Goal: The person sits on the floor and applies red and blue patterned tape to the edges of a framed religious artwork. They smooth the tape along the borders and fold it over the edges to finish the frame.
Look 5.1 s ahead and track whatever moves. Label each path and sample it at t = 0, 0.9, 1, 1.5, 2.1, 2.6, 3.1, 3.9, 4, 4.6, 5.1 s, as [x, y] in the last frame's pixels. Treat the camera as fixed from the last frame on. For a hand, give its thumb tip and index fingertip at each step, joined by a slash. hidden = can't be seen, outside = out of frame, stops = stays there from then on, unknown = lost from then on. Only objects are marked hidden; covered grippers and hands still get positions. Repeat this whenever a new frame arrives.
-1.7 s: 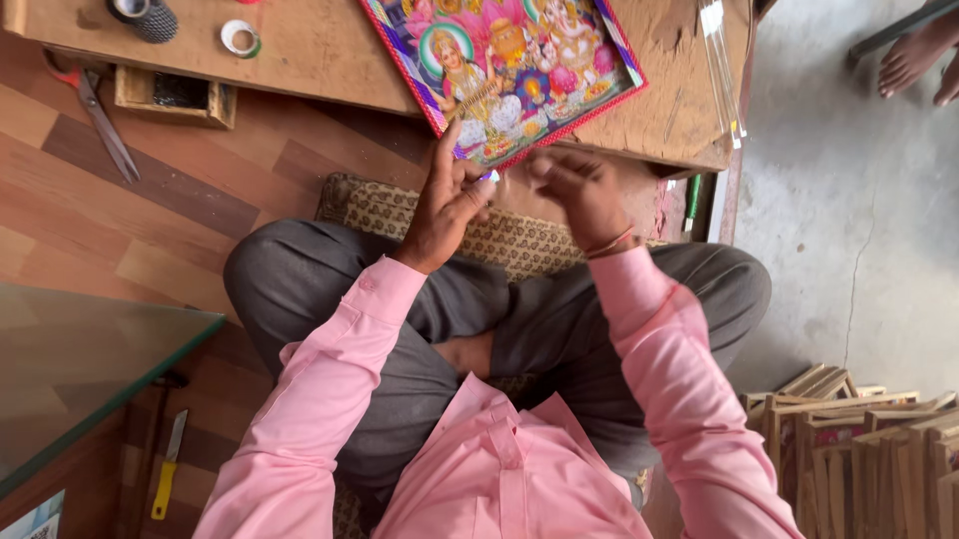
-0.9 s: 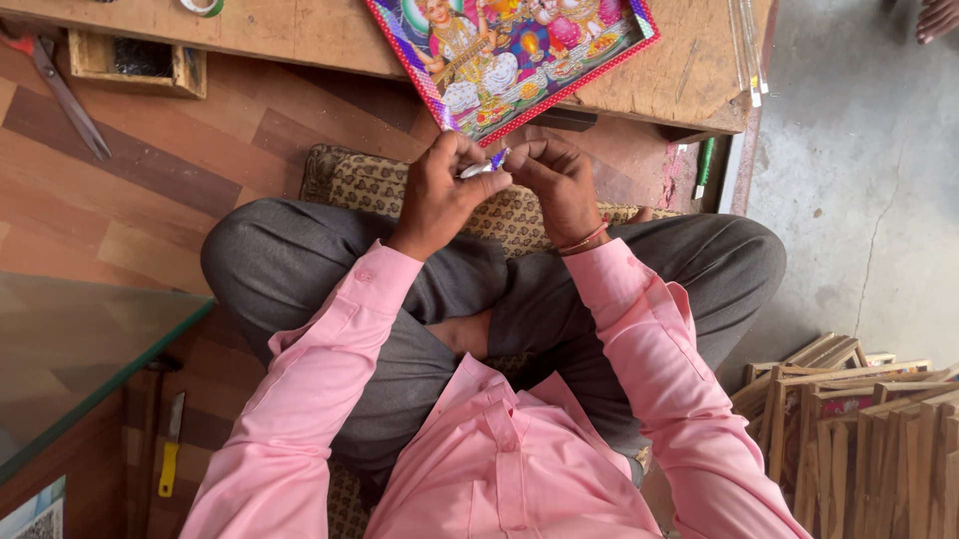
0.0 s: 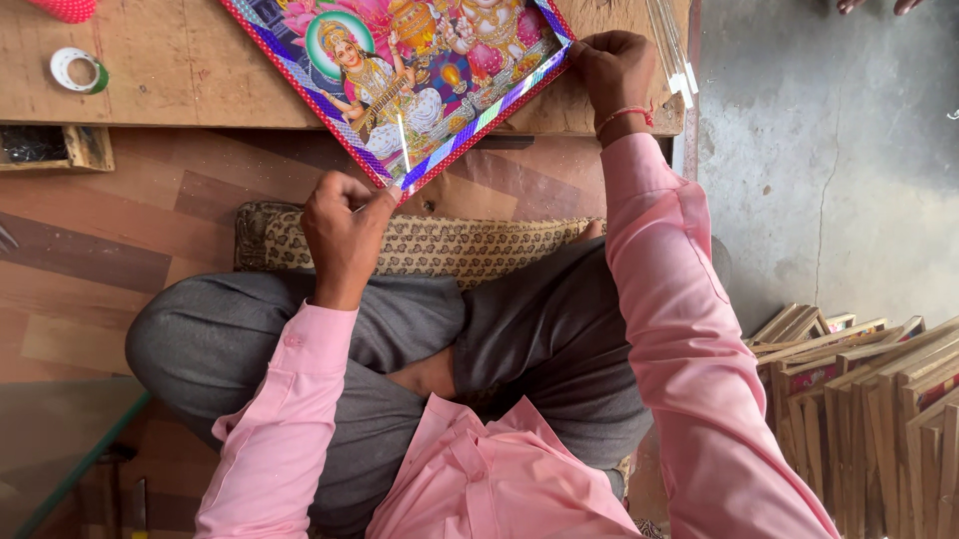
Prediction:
framed religious picture: [402, 72] [394, 73] [392, 74] [396, 80] [418, 101] [420, 111] [415, 109] [392, 101] [390, 95] [371, 100] [379, 127]
left hand: [394, 188]/[369, 201] [388, 190]/[376, 195] [388, 190]/[376, 194] [389, 190]/[378, 198] [395, 187]/[377, 195] [397, 189]/[378, 196] [393, 188]/[366, 184] [393, 198]/[363, 178] [394, 198]/[365, 178] [398, 196]/[369, 182] [387, 194]/[373, 180]
right hand: [576, 44]/[577, 48] [569, 47]/[573, 51] [568, 47]/[573, 50] [568, 53]/[581, 42] [579, 48]/[580, 43] [575, 42]/[587, 44] [570, 43]/[586, 42] [538, 77]/[586, 54] [566, 53]/[591, 52] [619, 103]/[634, 110] [437, 198]/[428, 175]

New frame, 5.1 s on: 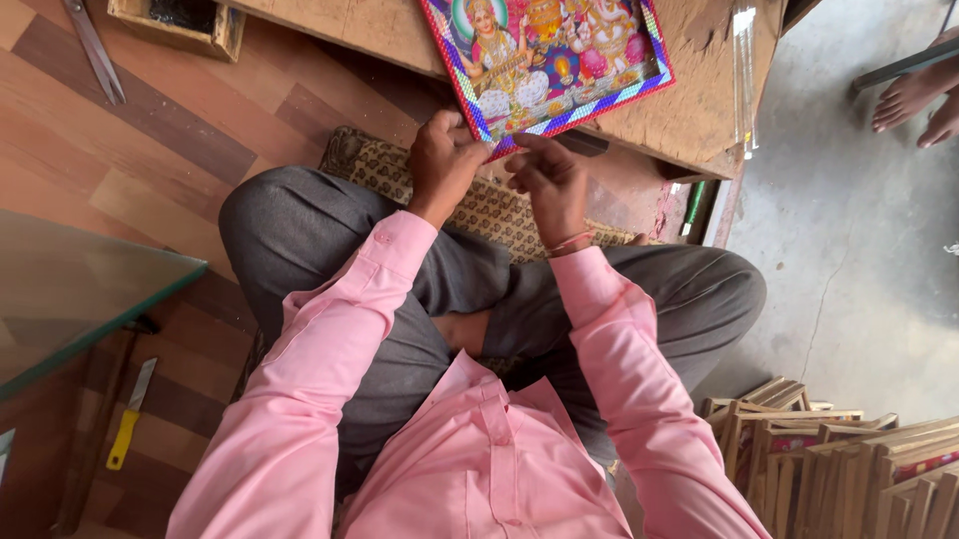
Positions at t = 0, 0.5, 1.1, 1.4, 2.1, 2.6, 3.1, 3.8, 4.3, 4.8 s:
framed religious picture: [545, 54] [556, 61] [557, 64] [559, 64] [561, 67] [560, 71] [561, 73] [560, 74] [544, 61] [541, 18]
blue patterned tape roll: hidden [484, 158] [484, 159] [484, 157] [483, 157] [482, 157] [484, 156] [469, 158] [453, 106] [436, 47]
left hand: [488, 142]/[477, 130] [484, 136]/[487, 128] [484, 134]/[487, 129] [483, 134]/[486, 128] [483, 135]/[486, 126] [484, 134]/[486, 129] [485, 131]/[485, 125] [475, 131]/[482, 136] [490, 146]/[477, 152] [453, 57]/[431, 7]
right hand: [524, 162]/[522, 140] [501, 159]/[498, 139] [500, 157]/[497, 138] [502, 157]/[499, 137] [503, 157]/[499, 137] [505, 161]/[497, 137] [502, 157]/[497, 137] [501, 158]/[496, 138] [680, 108]/[682, 93] [660, 91]/[682, 94]

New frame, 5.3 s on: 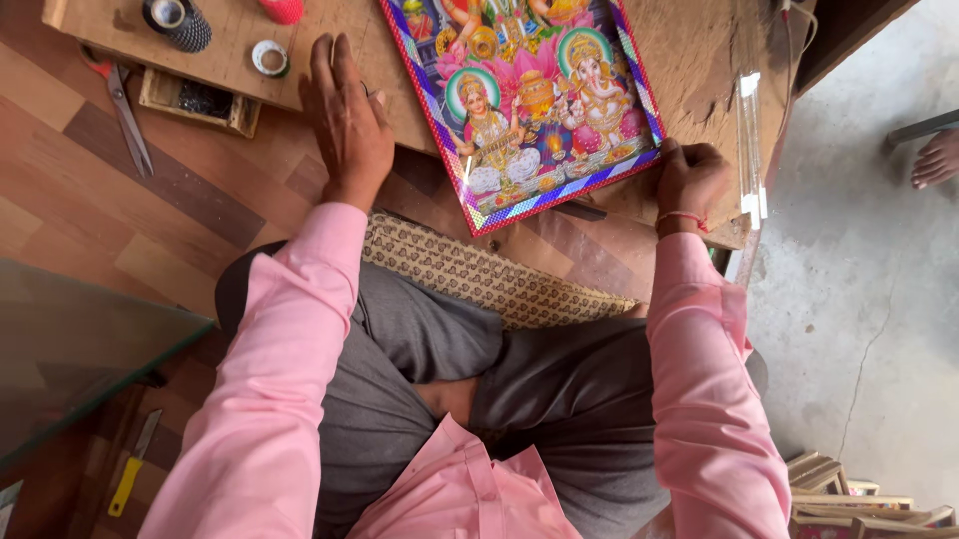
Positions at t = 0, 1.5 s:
framed religious picture: [517, 93] [506, 76]
blue patterned tape roll: [364, 93] [195, 341]
left hand: [379, 93]/[341, 39] outside/[130, 18]
right hand: [668, 143]/[672, 156] [674, 192]/[678, 141]

